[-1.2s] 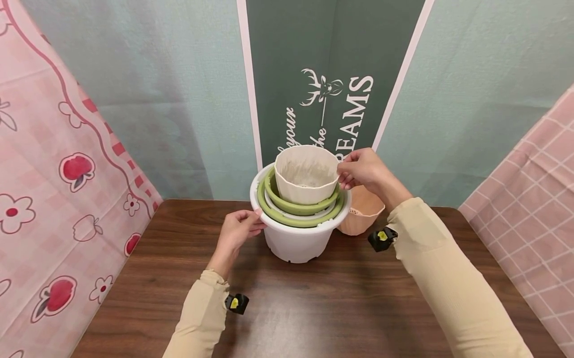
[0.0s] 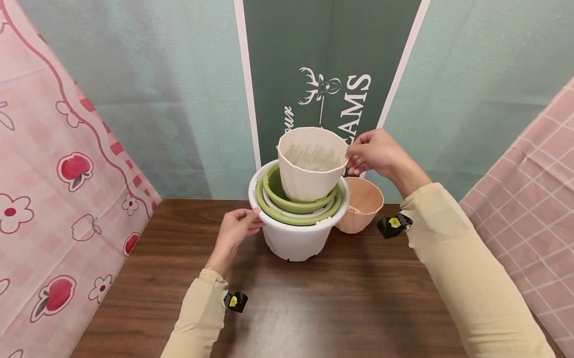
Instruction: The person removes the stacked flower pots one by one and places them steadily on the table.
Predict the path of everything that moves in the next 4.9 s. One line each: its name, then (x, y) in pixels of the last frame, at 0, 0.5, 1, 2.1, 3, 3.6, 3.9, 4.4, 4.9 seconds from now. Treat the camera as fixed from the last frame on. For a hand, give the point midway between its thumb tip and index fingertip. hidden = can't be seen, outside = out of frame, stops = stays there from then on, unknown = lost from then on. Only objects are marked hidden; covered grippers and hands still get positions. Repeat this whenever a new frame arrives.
cream ribbed flower pot: (312, 164) (316, 160) (321, 157) (345, 156) (366, 156) (377, 160) (382, 162) (390, 167) (401, 172)
right hand: (355, 155) (361, 148) (367, 145) (392, 145) (413, 145) (426, 151) (431, 154) (439, 159) (451, 167)

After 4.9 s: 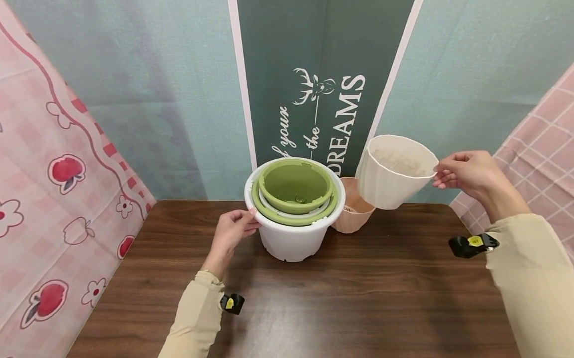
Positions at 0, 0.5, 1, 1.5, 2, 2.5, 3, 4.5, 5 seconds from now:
cream ribbed flower pot: (396, 172) (408, 179) (415, 184) (417, 191) (412, 200) (404, 208) (401, 213) (397, 207) (398, 207)
right hand: (444, 166) (458, 176) (466, 183) (467, 192) (460, 205) (449, 216) (445, 222) (436, 216) (436, 216)

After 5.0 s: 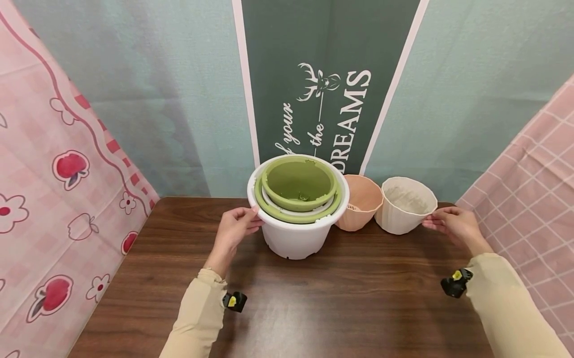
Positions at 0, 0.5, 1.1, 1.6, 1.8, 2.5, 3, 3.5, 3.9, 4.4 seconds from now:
right hand: (442, 215) (439, 213) (441, 210) (434, 202) (430, 200) (407, 188) (388, 186) (374, 188) (364, 190) (351, 191)

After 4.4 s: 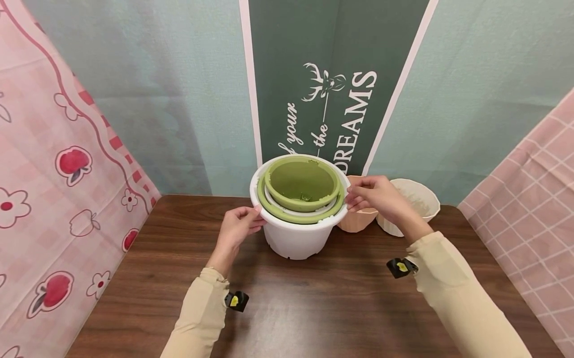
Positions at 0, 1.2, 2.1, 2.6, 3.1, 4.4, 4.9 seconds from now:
right hand: (355, 192) (343, 189) stops

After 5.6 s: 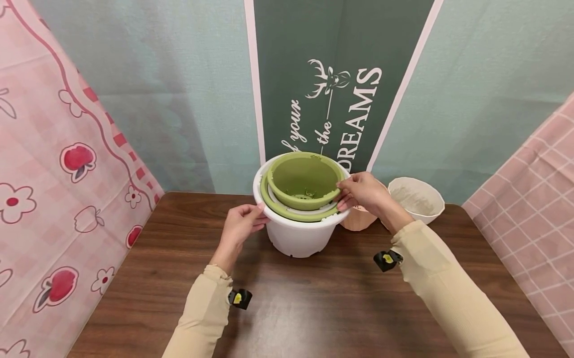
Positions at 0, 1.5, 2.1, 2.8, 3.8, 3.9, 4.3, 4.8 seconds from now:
right hand: (344, 188) (345, 186) (345, 184) (346, 180) (349, 173) stops

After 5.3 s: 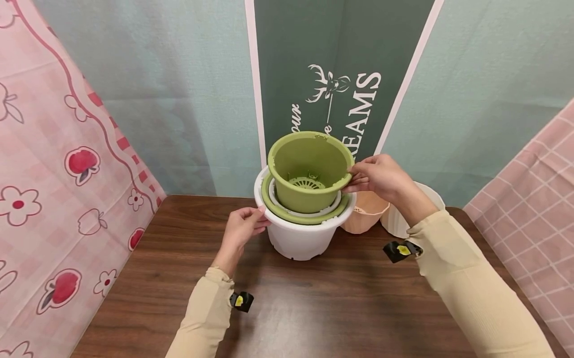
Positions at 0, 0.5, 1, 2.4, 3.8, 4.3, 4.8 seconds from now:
small green flower pot: (310, 172) (312, 170) (314, 169) (318, 164) (345, 152) (367, 152) (390, 154)
right hand: (355, 171) (357, 170) (358, 170) (368, 161) (404, 144) (427, 146) (454, 150)

